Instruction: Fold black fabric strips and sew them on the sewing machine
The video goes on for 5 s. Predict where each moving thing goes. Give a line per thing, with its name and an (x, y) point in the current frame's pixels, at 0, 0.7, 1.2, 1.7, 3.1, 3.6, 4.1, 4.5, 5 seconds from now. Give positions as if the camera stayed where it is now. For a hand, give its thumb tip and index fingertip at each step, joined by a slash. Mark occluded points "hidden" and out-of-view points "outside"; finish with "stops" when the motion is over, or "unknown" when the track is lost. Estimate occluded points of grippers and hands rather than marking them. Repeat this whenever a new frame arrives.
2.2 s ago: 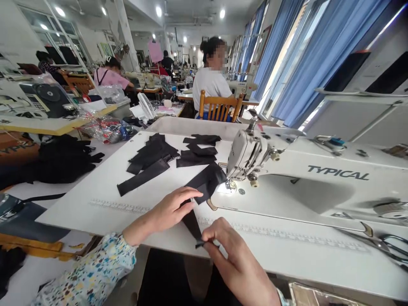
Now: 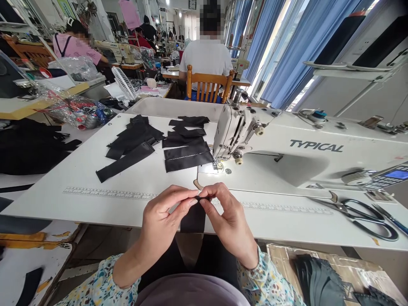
black fabric strip: (193, 216) (194, 216) (195, 214) (194, 215) (187, 210) (184, 211) (186, 211) (181, 207) (157, 129)
left hand: (193, 200)/(201, 195) (193, 198)/(201, 194) (192, 196)/(198, 196) (195, 196)/(193, 200) (186, 193)/(174, 197) (184, 192)/(183, 187) (187, 192)/(182, 197) (180, 190)/(170, 196) (154, 137)/(148, 140)
right hand: (205, 200)/(200, 198) (206, 198)/(200, 197) (206, 197)/(201, 198) (203, 194)/(204, 200) (196, 189)/(198, 196) (195, 187)/(197, 195) (197, 189)/(199, 196) (189, 188)/(191, 194) (167, 129)/(171, 138)

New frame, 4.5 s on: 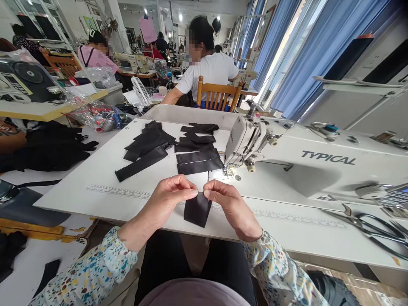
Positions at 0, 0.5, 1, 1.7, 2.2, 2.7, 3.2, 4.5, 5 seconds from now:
black fabric strip: (198, 209) (184, 137) (196, 188) (197, 192) (197, 192) (197, 191) (197, 191) (202, 208) (203, 210)
left hand: (197, 193)/(188, 198) (181, 144)/(175, 147) (200, 213)/(196, 218) (196, 211)/(194, 220) (197, 210)/(194, 219) (197, 211)/(196, 216) (197, 209)/(205, 218) (198, 208)/(196, 220) (201, 209)/(196, 218)
right hand: (205, 191)/(206, 198) (193, 137)/(195, 145) (212, 210)/(211, 217) (213, 210)/(214, 216) (214, 211)/(214, 217) (215, 211)/(214, 216) (216, 211)/(211, 212) stops

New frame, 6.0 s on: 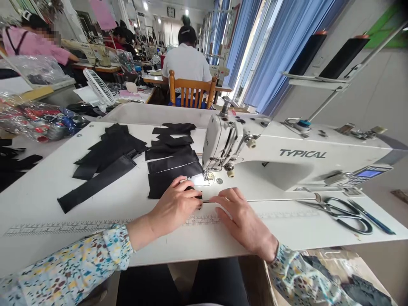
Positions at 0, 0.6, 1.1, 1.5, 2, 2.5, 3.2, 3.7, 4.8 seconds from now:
black fabric strip: (164, 187) (167, 190) (168, 189) (168, 189) (168, 189) (167, 189) (166, 190) (168, 189) (172, 199)
left hand: (201, 201)/(204, 207) (204, 194)/(205, 201) (205, 189)/(206, 193) (204, 190)/(206, 195) (204, 191)/(207, 197) (202, 192)/(206, 198) (202, 189)/(205, 194) (198, 195)/(204, 204) (194, 227)/(197, 206)
right hand: (220, 209)/(209, 201) (215, 201)/(205, 192) (216, 192)/(206, 186) (217, 193)/(206, 188) (216, 193)/(206, 192) (216, 194)/(206, 188) (216, 194)/(206, 188) (213, 192)/(206, 186) (207, 212)/(205, 219)

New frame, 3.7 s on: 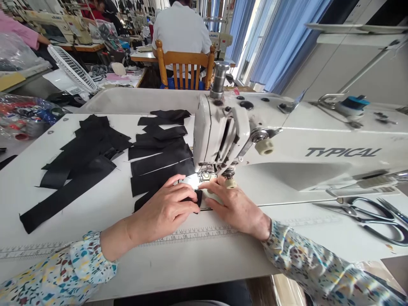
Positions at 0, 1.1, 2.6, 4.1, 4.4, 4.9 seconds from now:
black fabric strip: (150, 199) (155, 213) (143, 282) (143, 269) (143, 269) (144, 274)
left hand: (189, 204)/(198, 214) (184, 245)/(187, 221) (146, 293)/(146, 266) (144, 289)/(150, 298) (143, 288)/(148, 298) (146, 292)/outside
right hand: (209, 198)/(200, 190) (200, 226)/(196, 238) (166, 289)/(158, 288) (176, 279)/(161, 288) (175, 277)/(163, 290) (177, 276)/(169, 288)

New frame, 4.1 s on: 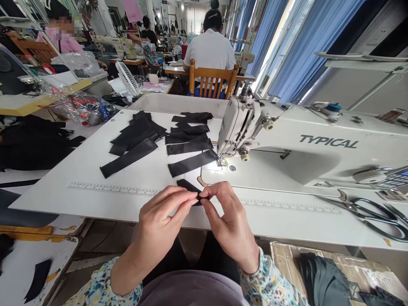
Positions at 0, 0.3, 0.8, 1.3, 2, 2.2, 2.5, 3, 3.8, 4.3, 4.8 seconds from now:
black fabric strip: (191, 189) (191, 189) (192, 190) (194, 194) (196, 198) (192, 205) (186, 201) (181, 172) (186, 180) (187, 176) (186, 176)
left hand: (190, 199)/(197, 198) (190, 199)/(195, 201) (193, 199)/(189, 202) (192, 197)/(201, 191) (192, 195)/(190, 202) (190, 193)/(182, 199) (183, 183)/(177, 190) (175, 155)/(171, 160) (186, 202)/(186, 209) (186, 197)/(186, 206) (184, 198)/(182, 205)
right hand: (207, 200)/(201, 199) (207, 199)/(202, 200) (209, 197)/(205, 200) (209, 195)/(206, 200) (205, 196)/(207, 201) (202, 196)/(204, 201) (195, 185)/(197, 190) (181, 154)/(182, 158) (201, 202)/(199, 207) (203, 198)/(202, 203) (203, 198)/(204, 202)

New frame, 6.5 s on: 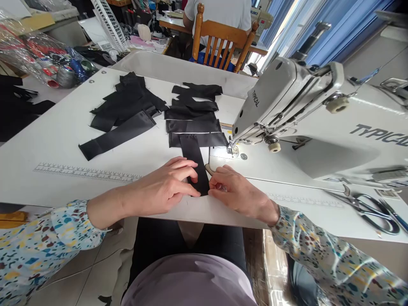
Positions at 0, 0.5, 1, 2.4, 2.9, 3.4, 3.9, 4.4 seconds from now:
left hand: (180, 185)/(200, 198) (190, 193)/(201, 201) unknown
right hand: (214, 189)/(215, 194) (215, 186)/(216, 191) (217, 181)/(215, 185) (212, 191)/(208, 192) (210, 187)/(208, 193) (209, 187)/(206, 190) (209, 194)/(208, 200) (209, 194)/(208, 202)

